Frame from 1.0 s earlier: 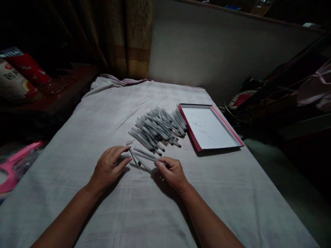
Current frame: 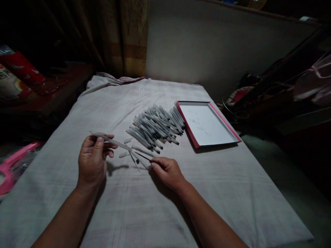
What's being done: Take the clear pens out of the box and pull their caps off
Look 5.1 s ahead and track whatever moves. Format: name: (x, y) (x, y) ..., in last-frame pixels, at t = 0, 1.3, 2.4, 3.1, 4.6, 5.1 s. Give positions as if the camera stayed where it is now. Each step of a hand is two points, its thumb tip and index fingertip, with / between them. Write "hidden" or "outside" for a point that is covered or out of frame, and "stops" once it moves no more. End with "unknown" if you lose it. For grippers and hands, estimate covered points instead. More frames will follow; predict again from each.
clear pen barrel: (110, 141) hidden hidden hidden (113, 152) (113, 152)
clear pen with black end: (145, 152) (145, 152) (145, 157) (148, 157) stops
left hand: (106, 137)/(104, 138) (129, 152)/(130, 147) (123, 151)/(124, 146) (134, 158)/(134, 154) (133, 160)/(133, 160) (132, 160)/(133, 160)
right hand: (152, 165)/(147, 164) (160, 160)/(159, 160) (162, 161)/(161, 160) (164, 155)/(162, 158) stops

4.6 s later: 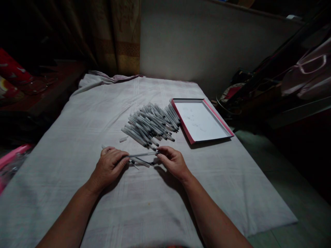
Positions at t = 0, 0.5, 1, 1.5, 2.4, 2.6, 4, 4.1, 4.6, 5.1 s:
clear pen with black end: (142, 154) (142, 155) (142, 155) (139, 159) (138, 149) (136, 153) (137, 152) (141, 155) (142, 156) (165, 141)
left hand: (128, 158)/(128, 159) (128, 158)/(128, 159) (128, 159)/(128, 159) (124, 161)/(117, 173) (127, 154)/(125, 160) (121, 158)/(122, 159) (123, 160)/(122, 158) (126, 162)/(126, 160) (126, 164)/(127, 162) (110, 156)/(111, 168)
right hand: (158, 155)/(156, 153) (158, 154)/(156, 155) (157, 154)/(156, 157) (156, 157)/(155, 157) (164, 150)/(160, 149) (156, 157)/(153, 155) (157, 152)/(155, 155) (158, 152)/(155, 156) (156, 150)/(157, 154) (172, 141)/(171, 143)

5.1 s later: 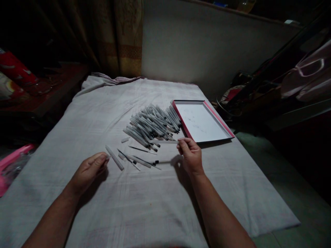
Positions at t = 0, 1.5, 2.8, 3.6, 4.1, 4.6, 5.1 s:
clear pen with black end: (167, 142) (156, 142) (144, 152) (144, 152) (143, 152) (140, 155) (137, 155)
left hand: (113, 156)/(113, 168) (132, 153)/(126, 136) (128, 157)/(129, 157) (129, 157)/(129, 158) (129, 158)/(129, 158) (125, 157)/(119, 168) (122, 154)/(112, 168)
right hand: (174, 142)/(172, 144) (165, 143)/(161, 147) (158, 148)/(157, 148) (158, 149)/(158, 149) (157, 150)/(158, 147) (157, 152)/(156, 152) (161, 150)/(158, 149)

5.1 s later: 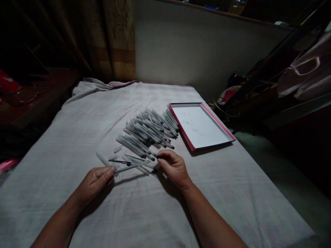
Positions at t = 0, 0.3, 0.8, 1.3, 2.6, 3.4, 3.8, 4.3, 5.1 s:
clear pen with black end: (131, 167) (130, 165) (134, 169) (133, 168) (108, 163) (132, 173) (131, 178) (146, 163) (141, 158)
thin black pen refill: (137, 158) (137, 158) (137, 158) (137, 158) (148, 156) (137, 157) (137, 157) (137, 157) hidden
left hand: (114, 168)/(104, 184) (113, 169)/(105, 183) (118, 173)/(104, 186) (118, 172)/(104, 185) (95, 162)/(92, 170) (125, 177)/(122, 175) (124, 181)/(121, 187) (107, 161)/(99, 179) (118, 164)/(117, 159)
right hand: (158, 160)/(155, 159) (156, 167)/(153, 171) (152, 165)/(151, 165) (151, 165)/(150, 165) (161, 158)/(158, 158) (147, 166)/(153, 179) (145, 175)/(152, 186) (153, 164)/(154, 170) (153, 155)/(152, 154)

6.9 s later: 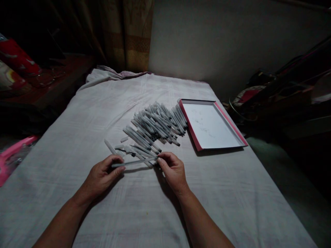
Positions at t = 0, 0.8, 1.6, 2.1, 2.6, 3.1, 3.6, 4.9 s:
clear pen with black end: (134, 162) (135, 160) (135, 159) (137, 160) (136, 161) (137, 162) (134, 159) (133, 154)
left hand: (123, 167)/(121, 163) (121, 163)/(120, 163) (122, 164)/(120, 159) (121, 163)/(120, 162) (120, 161)/(120, 162) (121, 161)/(120, 162) (119, 159)/(117, 161) (116, 160)/(116, 158)
right hand: (158, 159)/(157, 157) (159, 158)/(158, 158) (159, 159)/(158, 157) (158, 159)/(157, 157) (156, 161)/(155, 160) (158, 160)/(157, 159) (156, 162)/(152, 162) (152, 162)/(152, 160)

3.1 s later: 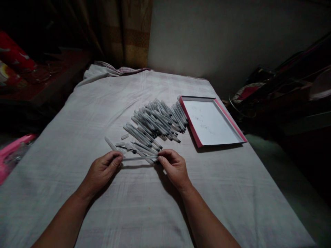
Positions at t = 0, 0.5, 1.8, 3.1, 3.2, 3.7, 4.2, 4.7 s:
clear pen with black end: (138, 158) (136, 156) (134, 151) (145, 162) (140, 161) (127, 152) (127, 151) (123, 154)
left hand: (122, 158)/(121, 160) (120, 156)/(118, 158) (118, 157)/(117, 155) (109, 150)/(111, 146) (109, 150)/(110, 145) (112, 152)/(114, 146) (126, 162)/(133, 154) (124, 158)/(128, 153)
right hand: (160, 157)/(158, 156) (157, 158)/(153, 159) (153, 159)/(153, 156) (142, 166)/(136, 160) (135, 165)/(130, 160) (146, 148)/(141, 144) (154, 149)/(154, 147) (154, 144)/(153, 145)

